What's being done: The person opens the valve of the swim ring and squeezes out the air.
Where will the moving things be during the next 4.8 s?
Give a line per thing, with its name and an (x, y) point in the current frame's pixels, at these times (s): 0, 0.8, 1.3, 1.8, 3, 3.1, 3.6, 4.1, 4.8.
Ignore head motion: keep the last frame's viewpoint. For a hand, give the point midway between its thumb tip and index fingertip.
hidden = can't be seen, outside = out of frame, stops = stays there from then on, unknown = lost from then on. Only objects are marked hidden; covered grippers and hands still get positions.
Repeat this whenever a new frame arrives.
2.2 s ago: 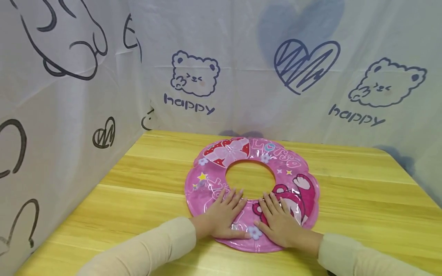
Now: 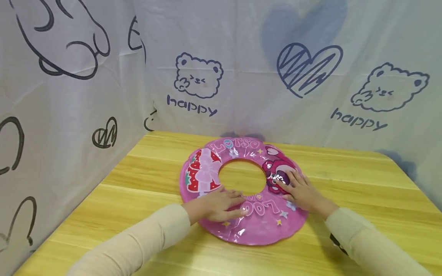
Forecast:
pink inflatable swim ring: (244, 189) (245, 189) (246, 189) (248, 189) (247, 188) (247, 188) (249, 191) (252, 191) (259, 191)
left hand: (242, 201) (212, 177) (214, 183) (220, 197) (233, 204) (233, 204) (231, 207) (238, 208) (222, 173)
right hand: (275, 187) (246, 208) (247, 209) (250, 209) (243, 209) (243, 209) (260, 212) (279, 204) (296, 193)

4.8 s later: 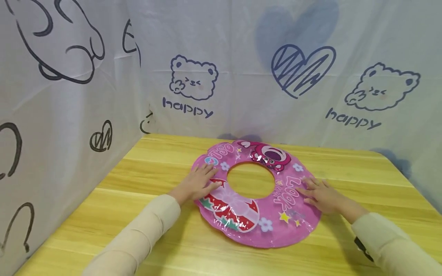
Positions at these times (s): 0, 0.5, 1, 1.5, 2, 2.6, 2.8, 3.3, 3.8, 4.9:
left hand: (219, 175) (230, 194) (233, 201) (233, 199) (228, 195) (227, 189) (226, 186) (227, 184) stops
right hand: (293, 193) (250, 194) (238, 208) (239, 208) (247, 212) stops

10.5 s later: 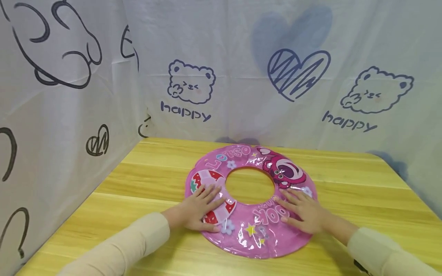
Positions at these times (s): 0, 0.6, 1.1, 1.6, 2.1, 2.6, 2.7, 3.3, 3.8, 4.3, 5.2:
left hand: (221, 208) (204, 193) (197, 182) (210, 194) (219, 207) (230, 206) (230, 205) (232, 208) (233, 208) unknown
right hand: (274, 204) (269, 215) (265, 220) (262, 222) (262, 222) (260, 221) (259, 220) (277, 168) (274, 178) (278, 184) (276, 204)

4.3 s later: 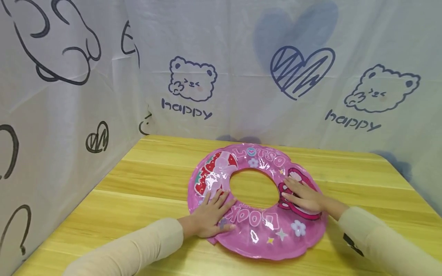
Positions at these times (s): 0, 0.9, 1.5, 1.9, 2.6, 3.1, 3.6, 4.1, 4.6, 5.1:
pink inflatable swim ring: (257, 199) (259, 200) (259, 201) (259, 201) (258, 202) (258, 201) (253, 198) (251, 194) (252, 194) (251, 187)
right hand: (279, 183) (277, 204) (269, 212) (264, 220) (253, 220) (242, 222) (249, 219) (266, 204) (273, 180) (272, 186)

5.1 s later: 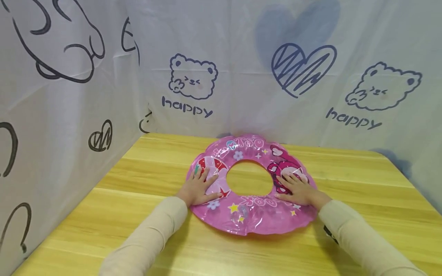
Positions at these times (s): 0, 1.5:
left hand: (218, 182) (234, 205)
right hand: (272, 184) (255, 202)

